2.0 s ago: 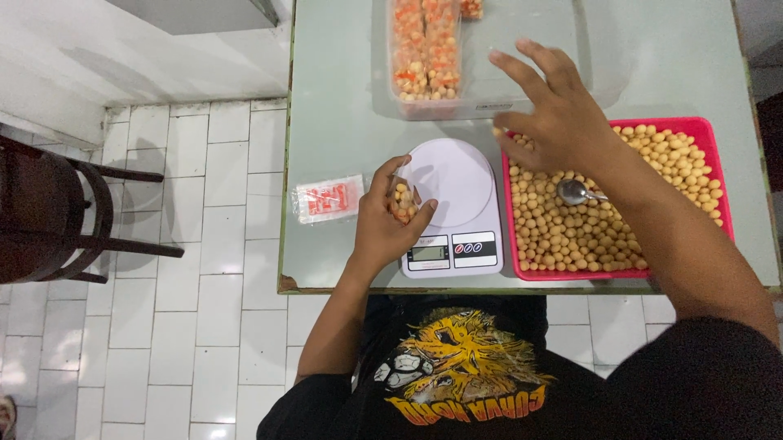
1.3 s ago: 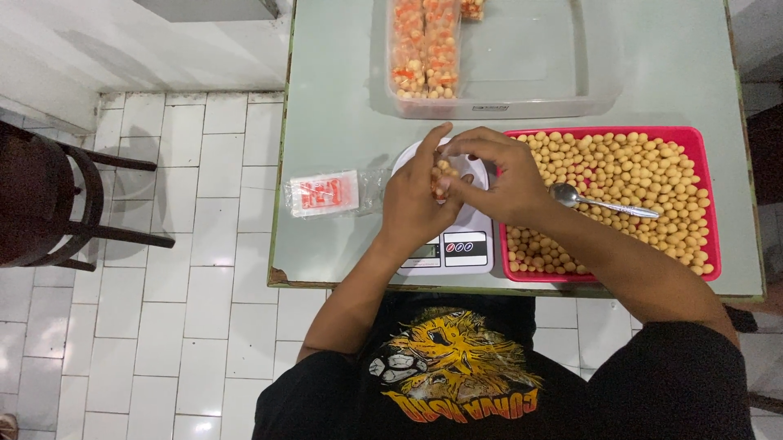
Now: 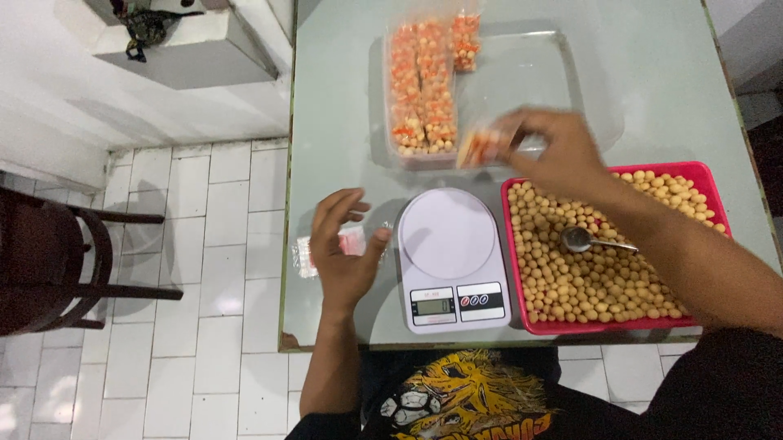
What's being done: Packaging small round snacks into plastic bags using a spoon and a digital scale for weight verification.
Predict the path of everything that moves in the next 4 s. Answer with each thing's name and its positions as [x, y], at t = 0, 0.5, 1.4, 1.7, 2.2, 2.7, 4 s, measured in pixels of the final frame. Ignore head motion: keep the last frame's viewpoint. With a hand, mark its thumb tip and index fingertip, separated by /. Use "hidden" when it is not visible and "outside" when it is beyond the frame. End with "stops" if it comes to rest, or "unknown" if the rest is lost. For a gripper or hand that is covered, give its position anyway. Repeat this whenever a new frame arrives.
filled snack bag with orange print: [485, 147] [476, 66] [466, 65] [468, 67] [467, 63] [466, 59] [464, 73]
left hand: [387, 226]/[359, 191] [388, 230]/[372, 204] [385, 219]/[375, 204] [382, 218]/[373, 207] [379, 219]/[372, 207] [380, 217]/[374, 205] [356, 223]/[348, 213]
right hand: [492, 149]/[491, 135] [478, 69]/[487, 62] [468, 76]/[475, 68] [473, 81]/[479, 63] [472, 74]/[468, 58] [460, 75]/[457, 36] [537, 187]/[540, 124]

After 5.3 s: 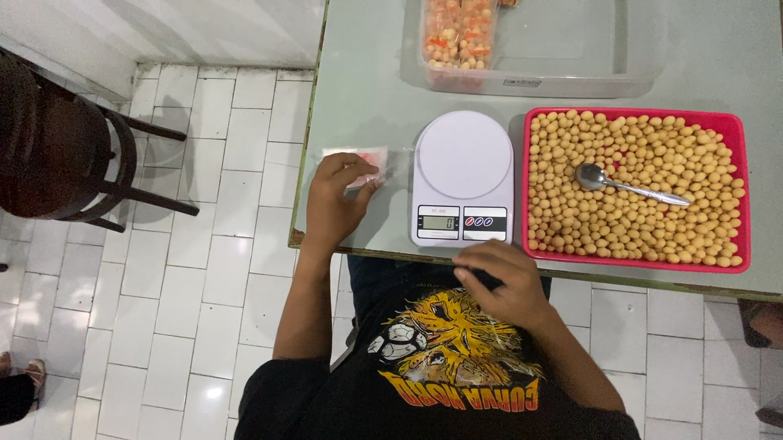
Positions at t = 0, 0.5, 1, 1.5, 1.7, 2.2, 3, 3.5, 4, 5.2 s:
pack of empty plastic bags: [358, 165] [406, 185] [415, 206] [444, 222] [436, 215] [334, 163] [361, 177] stops
small plastic bag with orange print: hidden hidden hidden hidden [465, 212] [523, 185] [510, 223] [526, 218] [530, 208] [524, 200]
left hand: [377, 182]/[376, 172] [422, 227]/[434, 220] [454, 259]/[465, 229] [433, 225]/[447, 208] [422, 216]/[438, 198] [348, 169]/[362, 155] [503, 233]/[512, 210] [530, 227]/[538, 218] [540, 217]/[531, 212] [501, 192]/[500, 180]
right hand: [458, 269]/[452, 260] [440, 225]/[439, 224] [454, 238]/[451, 239] [459, 230]/[464, 228] [483, 214]/[466, 214] [569, 194]/[565, 197] [510, 221]/[519, 219] [530, 233]/[535, 227] [560, 217]/[576, 215] [569, 228]/[550, 217]

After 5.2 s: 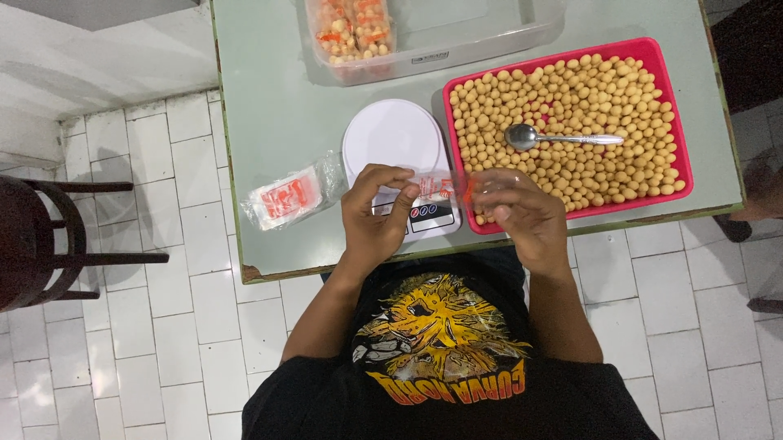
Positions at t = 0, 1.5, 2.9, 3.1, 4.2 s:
small plastic bag with orange print: [443, 187] [451, 222] [464, 186] [457, 187] [468, 184]
metal spoon: [559, 138] [559, 138] [561, 139] [553, 137] [605, 160]
left hand: [419, 184]/[413, 173] [458, 250]/[486, 179] [460, 199]/[459, 173] [452, 198]/[455, 173] [469, 191]/[464, 171]
right hand: [493, 204]/[476, 196] [463, 223]/[458, 212] [608, 148]/[610, 127] [597, 151]/[602, 135] [649, 158]/[634, 175]

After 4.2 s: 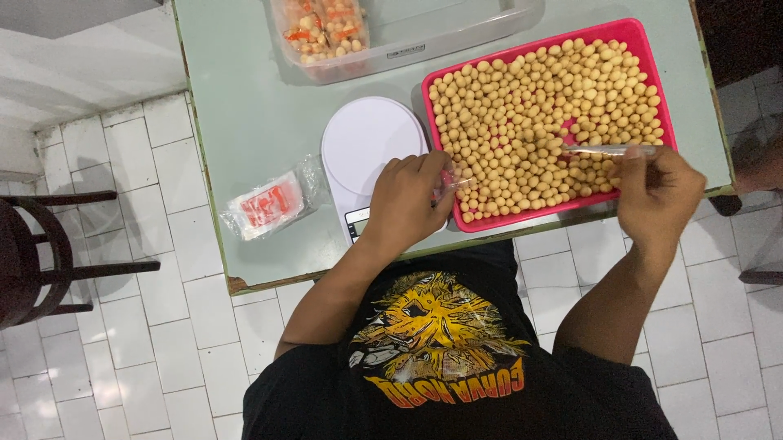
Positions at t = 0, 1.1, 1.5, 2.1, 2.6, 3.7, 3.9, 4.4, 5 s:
small plastic bag with orange print: [450, 183] [467, 163] [471, 161] [480, 156] [482, 155] [477, 159] [478, 158] [475, 155] [484, 158]
metal spoon: [591, 149] [560, 149] [560, 151] [578, 139] [573, 141] [619, 121] [589, 121] [567, 132] [566, 144]
left hand: [452, 191]/[446, 170] [465, 180]/[462, 156] [465, 175]/[466, 152] [474, 173]/[479, 153] [473, 172]/[476, 152] [476, 177]/[476, 150] [474, 174]/[474, 149] [470, 171]/[472, 149] [479, 175]/[481, 146]
right hand: [635, 146]/[620, 164] [624, 135]/[610, 164] [619, 168]/[608, 171] [618, 136]/[609, 156] [626, 132]/[613, 160] [671, 130]/[654, 142] [631, 125]/[616, 143] [622, 121]/[607, 147] [624, 133]/[604, 155]

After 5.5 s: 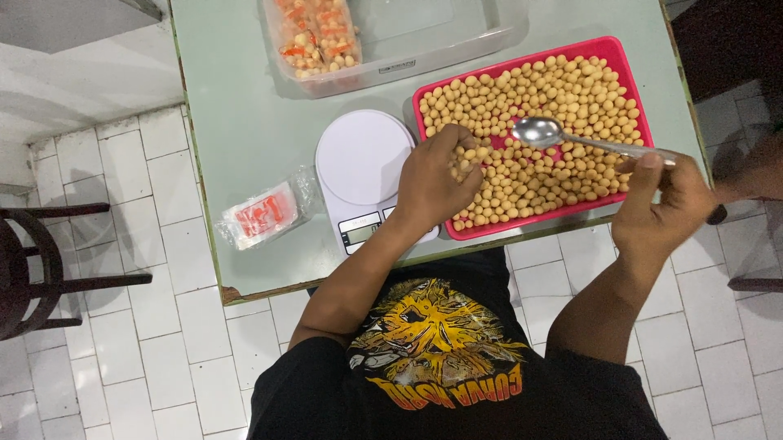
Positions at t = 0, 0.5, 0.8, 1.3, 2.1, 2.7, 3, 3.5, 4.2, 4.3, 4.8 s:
small plastic bag with orange print: [466, 160] [469, 161] [474, 170] [477, 164] [478, 180] [473, 180] [472, 188] [470, 189] [440, 193] [423, 200] [352, 199]
metal spoon: [584, 141] [562, 149] stops
left hand: [478, 168]/[469, 145] [476, 169]/[473, 145] [482, 178]/[481, 147] [487, 181]/[482, 135] [477, 149]/[488, 148] [477, 153]/[480, 146] [472, 152]/[482, 147] [468, 158]/[483, 152] [439, 180]/[440, 172] [421, 177]/[426, 173] [355, 170]/[359, 168]
right hand: [655, 153]/[634, 164] [589, 161]/[598, 153] [471, 182]/[480, 161] [499, 158]/[497, 155] [495, 155]/[499, 152] [481, 163]/[485, 151] [487, 162]/[497, 165] [482, 164]/[493, 154] [458, 171]/[462, 167] [445, 172]/[453, 167] [374, 164]/[376, 159]

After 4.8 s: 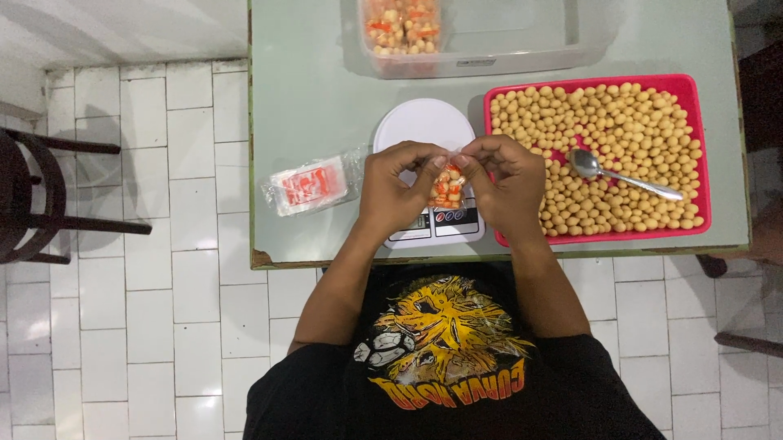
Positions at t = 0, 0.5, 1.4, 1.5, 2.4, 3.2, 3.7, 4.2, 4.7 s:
small plastic bag with orange print: [448, 185] [423, 165] [423, 146] stops
left hand: [442, 157]/[448, 155] [411, 142]/[417, 137] [405, 122]/[406, 113] [405, 119]/[399, 97] [394, 110]/[374, 73] [376, 105]/[347, 68] [377, 105]/[347, 67] [378, 112]/[351, 76] [380, 115]/[358, 87]
right hand: [460, 155]/[463, 150] [452, 151]/[454, 145] [446, 122]/[444, 117] [443, 119]/[442, 116] [461, 89]/[462, 71] [525, 34]/[539, 28] [503, 47]/[503, 37] [444, 107]/[450, 89] [443, 109]/[444, 107]

